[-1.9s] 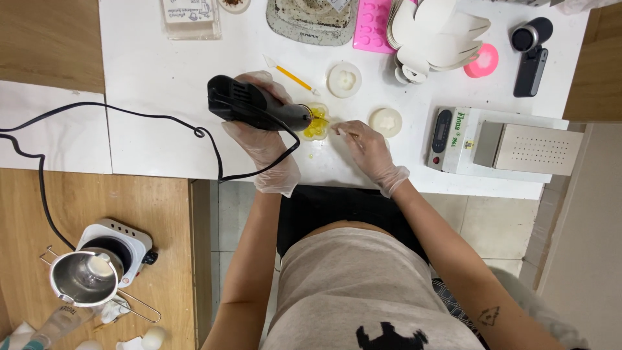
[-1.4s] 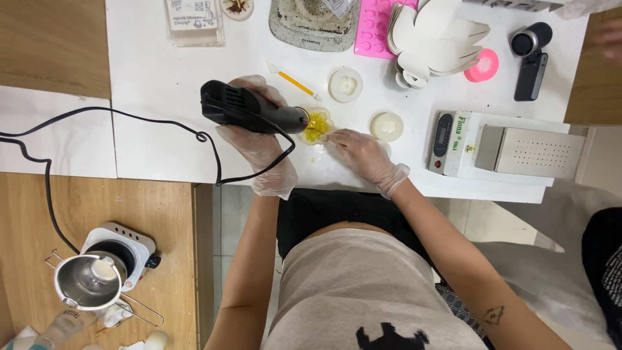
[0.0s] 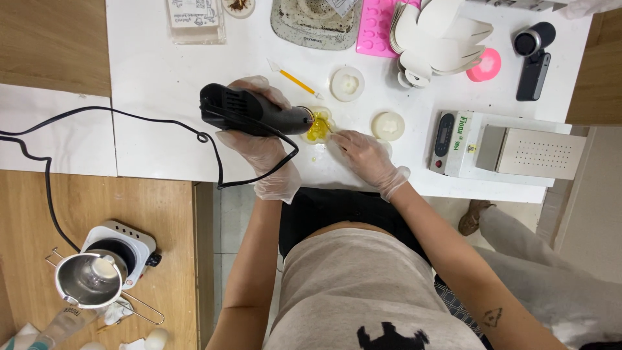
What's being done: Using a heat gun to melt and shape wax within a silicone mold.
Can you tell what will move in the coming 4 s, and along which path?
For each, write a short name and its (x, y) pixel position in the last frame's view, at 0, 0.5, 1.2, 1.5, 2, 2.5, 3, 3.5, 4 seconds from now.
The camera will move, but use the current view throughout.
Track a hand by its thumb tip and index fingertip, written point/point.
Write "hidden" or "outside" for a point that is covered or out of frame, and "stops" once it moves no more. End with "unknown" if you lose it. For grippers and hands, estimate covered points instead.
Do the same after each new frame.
left hand: (217, 126)/(254, 84) (215, 135)/(251, 87) (217, 136)/(250, 86) (214, 125)/(252, 83) (218, 124)/(254, 85) (218, 135)/(255, 87) (219, 134)/(255, 90) (215, 135)/(250, 91) (219, 145)/(250, 90)
right hand: (341, 151)/(334, 135) (343, 149)/(338, 138) (343, 147)/(336, 135) (338, 150)/(331, 139) (344, 152)/(338, 141) (341, 150)/(334, 139) (344, 141)/(338, 131) (344, 137)/(338, 127) (338, 138)/(333, 130)

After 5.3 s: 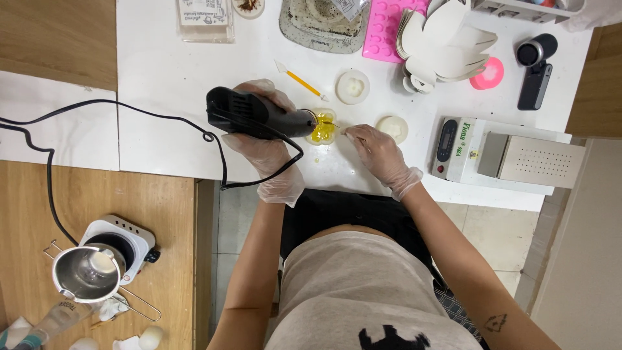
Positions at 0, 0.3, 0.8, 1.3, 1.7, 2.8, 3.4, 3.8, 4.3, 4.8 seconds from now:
left hand: (226, 136)/(259, 89) (222, 119)/(254, 88) (226, 131)/(256, 96) (224, 129)/(255, 95) (223, 123)/(258, 89) (239, 121)/(269, 89) (228, 120)/(262, 86) (222, 122)/(259, 87) (230, 130)/(265, 86) (228, 125)/(267, 91)
right hand: (350, 140)/(346, 132) (353, 137)/(348, 129) (351, 140)/(347, 131) (350, 127)/(347, 123) (350, 124)/(349, 124) (363, 118)/(356, 123) (350, 141)/(346, 134) (345, 145)/(342, 138) (347, 141)/(344, 135) (343, 129)/(347, 126)

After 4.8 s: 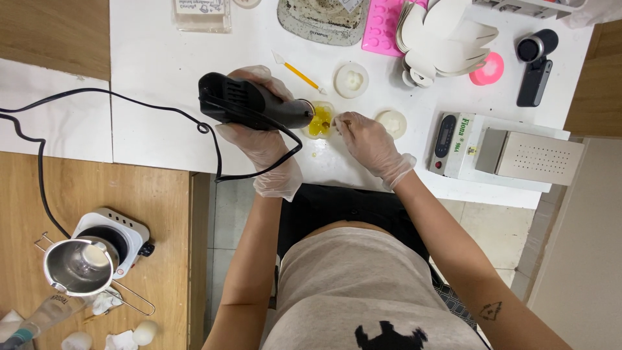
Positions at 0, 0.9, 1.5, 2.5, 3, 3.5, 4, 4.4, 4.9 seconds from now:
left hand: (217, 118)/(259, 83) (216, 123)/(253, 79) (209, 113)/(250, 81) (219, 100)/(253, 81) (213, 108)/(252, 80) (220, 105)/(255, 80) (220, 105)/(252, 82) (219, 107)/(256, 79) (216, 122)/(255, 82)
right hand: (338, 124)/(341, 122) (355, 112)/(349, 118) (351, 114)/(345, 121) (351, 115)/(348, 119) (348, 114)/(345, 113) (337, 134)/(332, 125) (339, 145)/(330, 132) (343, 153)/(335, 138) (338, 151)/(336, 140)

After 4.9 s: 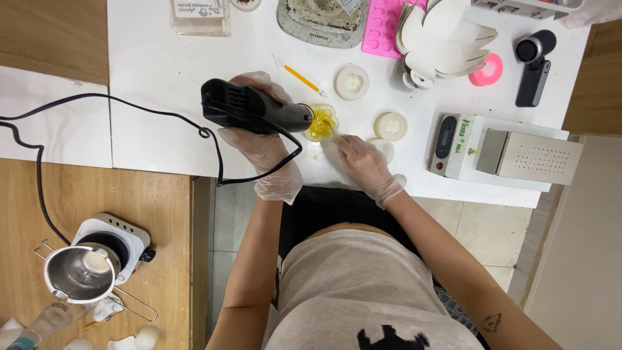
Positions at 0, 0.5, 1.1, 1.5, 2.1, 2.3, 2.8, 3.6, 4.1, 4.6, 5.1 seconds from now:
small gold spoon: (334, 132) (327, 125) (326, 128) (326, 131) (330, 130) (327, 133) (329, 130) (331, 133) (332, 133) (331, 127) (331, 120)
left hand: (219, 123)/(257, 83) (214, 121)/(260, 82) (217, 108)/(252, 80) (212, 129)/(250, 82) (218, 107)/(250, 82) (217, 111)/(253, 83) (210, 108)/(249, 82) (217, 116)/(254, 82) (219, 112)/(253, 82) (216, 112)/(252, 83) (215, 126)/(255, 85)
right hand: (339, 150)/(337, 140) (336, 143)/(330, 130) (342, 142)/(327, 131) (342, 141)/(320, 133) (347, 141)/(328, 134) (342, 143)/(324, 137) (343, 145)/(331, 138) (341, 132)/(333, 133) (341, 138)/(333, 137) (340, 127)/(332, 129) (340, 117)/(335, 120)

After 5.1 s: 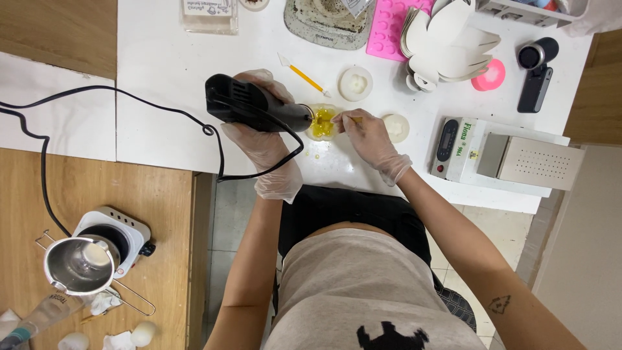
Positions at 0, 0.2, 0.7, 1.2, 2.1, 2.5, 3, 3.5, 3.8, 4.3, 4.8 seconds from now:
left hand: (222, 118)/(261, 80) (229, 107)/(267, 83) (231, 104)/(262, 81) (223, 121)/(257, 81) (227, 102)/(261, 76) (244, 93)/(262, 77) (236, 101)/(268, 79) (233, 107)/(268, 80) (240, 101)/(270, 80) (234, 111)/(272, 80) (229, 113)/(265, 81)
right hand: (344, 117)/(338, 120) (341, 119)/(336, 121) (349, 117)/(342, 119) (344, 121)/(337, 124) (342, 124)/(339, 127) (350, 134)/(342, 131) (343, 150)/(338, 141) (338, 148)/(334, 140) (338, 148)/(336, 140) (346, 146)/(340, 140) (352, 152)/(341, 140)

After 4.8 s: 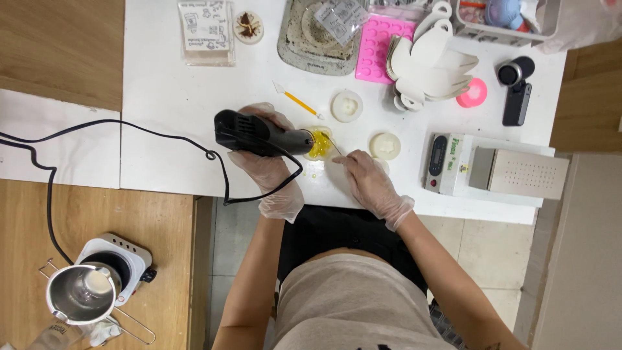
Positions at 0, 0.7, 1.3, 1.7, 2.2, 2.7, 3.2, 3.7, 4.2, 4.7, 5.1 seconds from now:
black heat gun: (260, 135) (227, 172) (224, 149) (207, 162) (214, 154) (241, 140) (233, 139) (250, 130) stops
small gold spoon: (336, 148) (347, 119) (130, 262) (102, 277) stops
yellow craft knife: (298, 102) (298, 102) (298, 102) (298, 102) (298, 102) (298, 102) (298, 61) (338, 192) (329, 186) (324, 186) (321, 184)
left hand: (229, 142)/(261, 111) (179, 187)/(216, 153) (160, 182)/(184, 151) (169, 166)/(204, 141) (160, 166)/(201, 134) (185, 160)/(225, 121) (179, 159)/(220, 123) (195, 141)/(239, 111) (203, 140)/(234, 109) (199, 142)/(239, 111) (200, 140)/(244, 110)
right hand: (347, 171)/(336, 160) (373, 125)/(360, 121) (107, 290)/(98, 294) outside/(85, 326) (439, 145)/(424, 141) (330, 93)/(330, 86) (306, 71)/(308, 63) (336, 198)/(338, 189) (328, 188)/(329, 184) (323, 190)/(324, 186) (320, 189)/(322, 183)

